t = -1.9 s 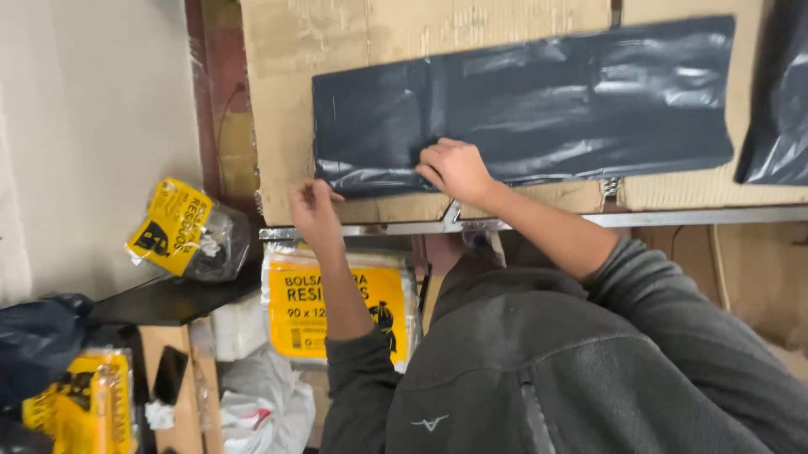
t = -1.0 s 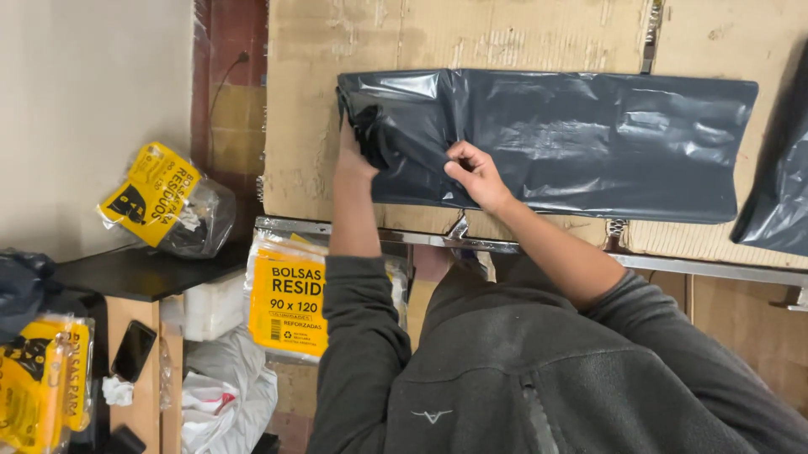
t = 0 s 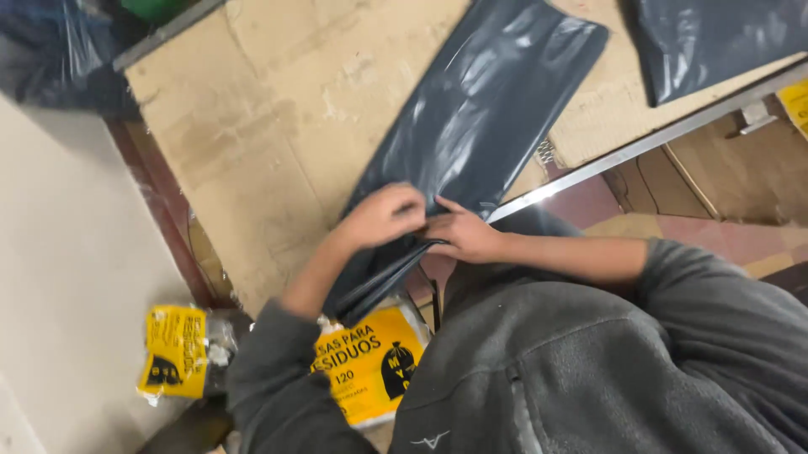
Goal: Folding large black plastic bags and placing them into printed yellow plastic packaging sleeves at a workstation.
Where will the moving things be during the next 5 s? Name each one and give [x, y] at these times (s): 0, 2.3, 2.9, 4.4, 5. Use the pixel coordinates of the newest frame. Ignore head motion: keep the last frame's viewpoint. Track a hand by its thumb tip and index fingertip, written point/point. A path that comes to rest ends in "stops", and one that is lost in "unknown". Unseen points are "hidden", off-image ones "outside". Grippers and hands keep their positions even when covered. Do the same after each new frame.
black plastic bag bundle: [461, 139] hidden [521, 125] [366, 227] [383, 248]
yellow printed packaging sleeve: [366, 366] [288, 359] [256, 131] [227, 168] [289, 177]
left hand: [419, 215]/[417, 209] [294, 356]/[295, 354] [364, 156]/[344, 143] [272, 265]/[267, 262] [339, 291]/[335, 288]

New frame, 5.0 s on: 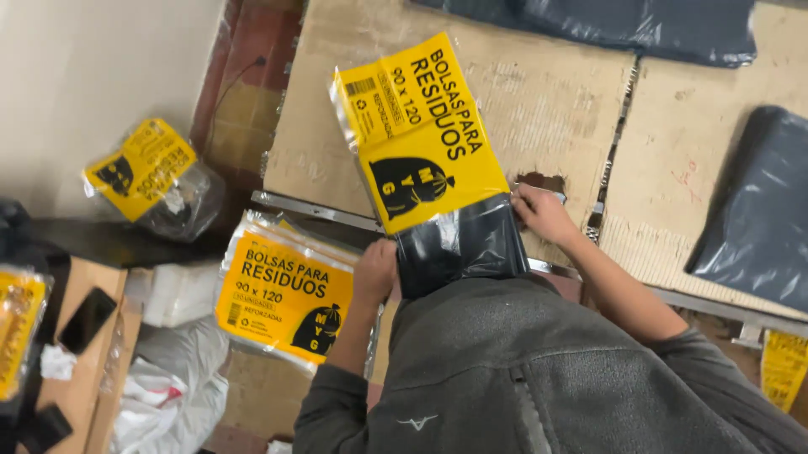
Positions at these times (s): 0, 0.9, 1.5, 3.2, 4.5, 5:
black plastic bag bundle: [457, 246] outside hidden hidden hidden hidden
yellow printed packaging sleeve: [417, 136] outside outside hidden hidden hidden
black plastic bag bundle: [606, 23] [606, 23] [606, 23] [653, 175] [571, 184] [611, 208]
right hand: [512, 199]/[514, 199] outside outside unknown

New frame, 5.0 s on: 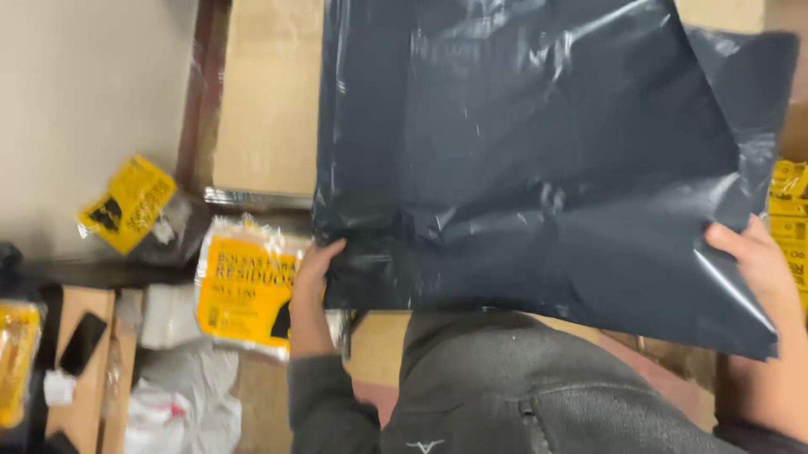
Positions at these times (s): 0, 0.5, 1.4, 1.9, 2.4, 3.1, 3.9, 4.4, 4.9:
black plastic bag bundle: [530, 158] [520, 108] [518, 64] [536, 60] [538, 80] [538, 85] [510, 57] [511, 69] [519, 107]
left hand: [337, 240]/[333, 231] [222, 148]/[245, 127] [336, 202]/[329, 205] [478, 130]/[474, 97] [480, 16]/outside [352, 12]/[393, 29] [365, 3]/outside [410, 116]/[411, 101] [399, 134]/[365, 103]
right hand: [721, 236]/[715, 224] outside [670, 196]/[692, 177] [560, 160]/[572, 124] outside [707, 63]/[708, 55] [721, 24]/[724, 13] [614, 133]/[623, 114] [609, 100]/[643, 71]

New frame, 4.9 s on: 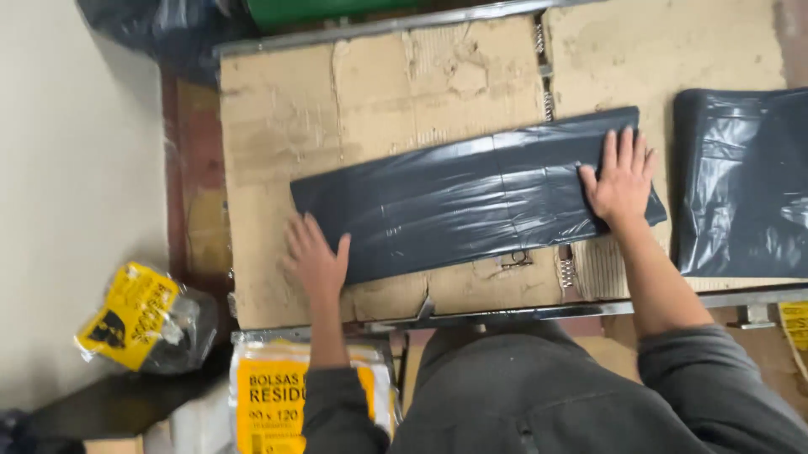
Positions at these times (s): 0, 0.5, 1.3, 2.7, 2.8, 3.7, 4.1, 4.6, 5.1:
black plastic bag bundle: [477, 199] [508, 195] [573, 191] [498, 199] [494, 199] [449, 235] [564, 235] [480, 242] [420, 231]
yellow printed packaging sleeve: [284, 401] [284, 401] [284, 401] [303, 389] [272, 388] [295, 191] [319, 150] [307, 179] [289, 191]
left hand: [358, 237]/[316, 212] [446, 277]/[441, 272] [491, 196]/[475, 194] [308, 424]/[307, 416] [283, 440]/[282, 431] [394, 277]/[394, 272] [404, 204]/[392, 200] [348, 261]/[341, 254] [346, 276]/[338, 272]
right hand: [571, 168]/[602, 131] [462, 295]/[446, 258] [561, 280]/[556, 288] unknown

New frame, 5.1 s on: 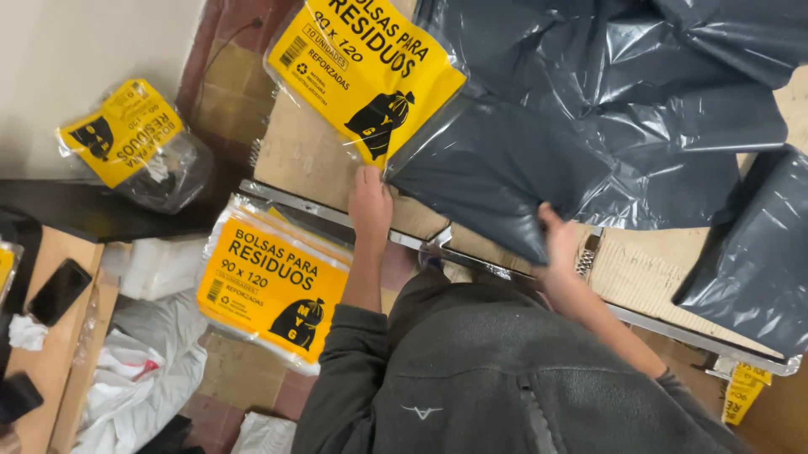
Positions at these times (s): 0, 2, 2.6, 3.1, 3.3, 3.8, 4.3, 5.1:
yellow printed packaging sleeve: [366, 73] outside hidden hidden hidden hidden hidden hidden
black plastic bag bundle: [619, 107] [619, 107] [603, 166] [608, 162] [680, 168] [618, 170] [689, 178] [677, 52]
right hand: [542, 206]/[537, 207] outside [712, 201]/[739, 194] [674, 211]/[676, 211] outside [710, 317]/[692, 317] outside [768, 212]/[802, 205]

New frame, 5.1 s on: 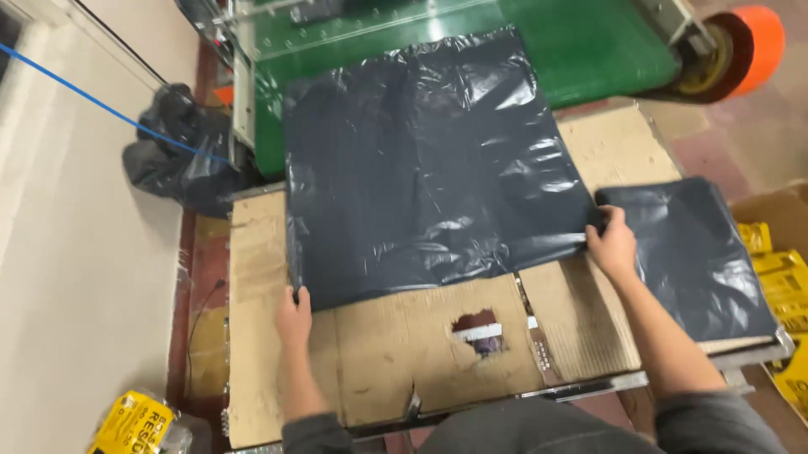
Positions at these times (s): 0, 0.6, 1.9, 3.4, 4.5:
black plastic bag bundle: [429, 170] [442, 283] [415, 289] [470, 332] [488, 337]
left hand: [304, 290]/[297, 296] [448, 249]/[434, 220] [262, 249]/[254, 242] [416, 402]/[416, 394] [480, 318]/[478, 306]
right hand: [590, 225]/[607, 208] [548, 176]/[575, 154] [561, 196]/[563, 188] [427, 438]/[417, 413] [529, 378]/[540, 368]

